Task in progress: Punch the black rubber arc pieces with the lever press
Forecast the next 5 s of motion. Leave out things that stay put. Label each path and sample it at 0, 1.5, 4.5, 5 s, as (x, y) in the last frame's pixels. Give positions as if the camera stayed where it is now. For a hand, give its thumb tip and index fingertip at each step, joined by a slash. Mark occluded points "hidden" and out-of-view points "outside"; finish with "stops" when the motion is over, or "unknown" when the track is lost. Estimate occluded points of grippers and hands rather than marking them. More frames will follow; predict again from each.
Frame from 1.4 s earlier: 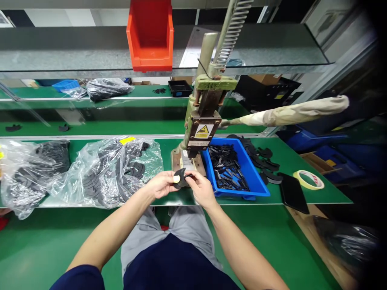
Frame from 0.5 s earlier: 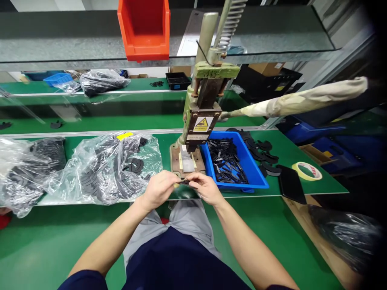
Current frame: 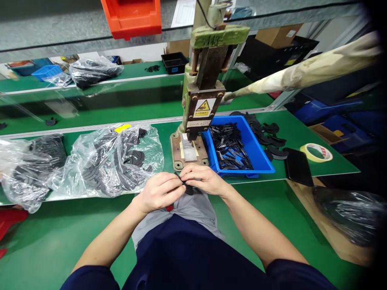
black rubber arc piece: (186, 185) (188, 180) (87, 121) hidden
left hand: (181, 192)/(184, 190) (180, 186)/(187, 183) (90, 122)/(86, 123) unknown

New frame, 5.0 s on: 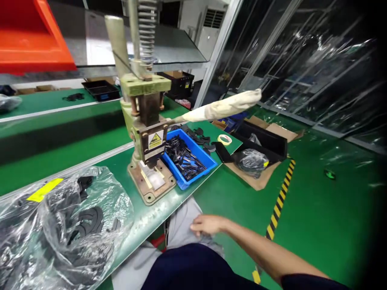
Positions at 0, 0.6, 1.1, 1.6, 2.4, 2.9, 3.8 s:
black rubber arc piece: hidden (107, 215) (174, 220) (170, 230) (165, 234) (164, 229) (161, 195)
thin black strip: hidden hidden (180, 207) (176, 224) (170, 230) (168, 226) (166, 193)
right hand: (188, 230)/(195, 235) (180, 159)/(181, 156) (179, 213)/(179, 211) (174, 229)/(174, 227) (169, 236)/(170, 232) (166, 232)/(167, 227) (184, 204)/(183, 211)

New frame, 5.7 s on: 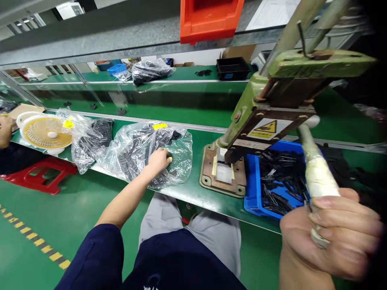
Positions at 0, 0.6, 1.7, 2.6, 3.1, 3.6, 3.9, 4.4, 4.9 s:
cloth-wrapped press lever: (322, 180) (316, 179) (314, 179) hidden hidden (312, 176) (314, 176) (320, 178) (317, 178)
black rubber arc piece: hidden (182, 160) (218, 154) (216, 158) (216, 155) (214, 158) stops
left hand: (170, 158)/(169, 157) (177, 164)/(176, 162) (225, 160)/(215, 156) (218, 161)/(215, 158) (219, 162)/(218, 154) (221, 156)/(217, 159) (189, 148)/(190, 147) (168, 178)/(170, 174) (183, 160)/(182, 159)

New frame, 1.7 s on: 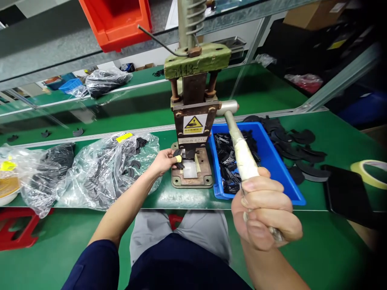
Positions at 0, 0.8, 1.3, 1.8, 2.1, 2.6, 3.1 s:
cloth-wrapped press lever: (245, 161) hidden hidden (243, 159) (246, 158) (252, 157) (248, 158)
left hand: (185, 159)/(177, 157) (182, 160)/(178, 159) (183, 161)/(180, 154) (183, 155)/(181, 158) (155, 155)/(157, 153) (141, 191)/(144, 186) (152, 168)/(151, 168)

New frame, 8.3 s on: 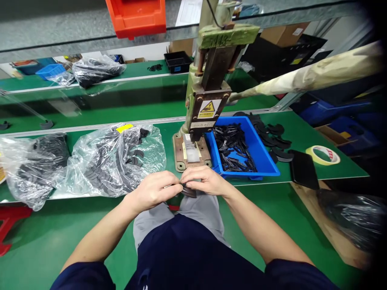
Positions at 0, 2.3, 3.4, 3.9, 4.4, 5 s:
smartphone: (304, 169) hidden (302, 161) (304, 164) (302, 167) (302, 167)
black rubber arc piece: hidden hidden hidden hidden (136, 154) (172, 148)
left hand: (176, 190)/(183, 191) (140, 162)/(143, 161) (144, 150)/(143, 153) unknown

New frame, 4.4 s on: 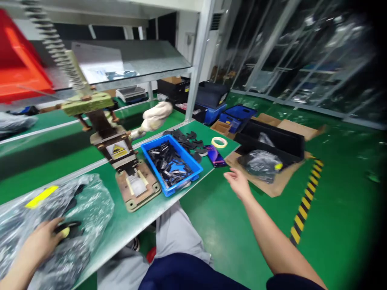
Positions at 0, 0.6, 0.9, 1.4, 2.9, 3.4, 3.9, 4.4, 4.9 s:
black rubber arc piece: (68, 227) (111, 197) (107, 202) (110, 202) (109, 202) (111, 202) (99, 205) (97, 208) (97, 208)
thin black strip: hidden hidden hidden (168, 170) (132, 205) (133, 202) (139, 206) (142, 211) (145, 216)
left hand: (65, 226)/(64, 227) (112, 201)/(111, 197) (110, 204)/(107, 202) (112, 207)/(111, 201) (110, 205)/(109, 198) (113, 204)/(113, 197) (101, 205)/(96, 198) (131, 221)/(133, 218) (135, 224)/(139, 221)
right hand: (225, 170)/(228, 169) (166, 175)/(167, 172) (166, 178)/(168, 175) (169, 170)/(171, 169) (132, 203)/(139, 202) (132, 205)/(138, 201) (138, 212)/(140, 206) (140, 216)/(141, 211) (142, 222)/(143, 217)

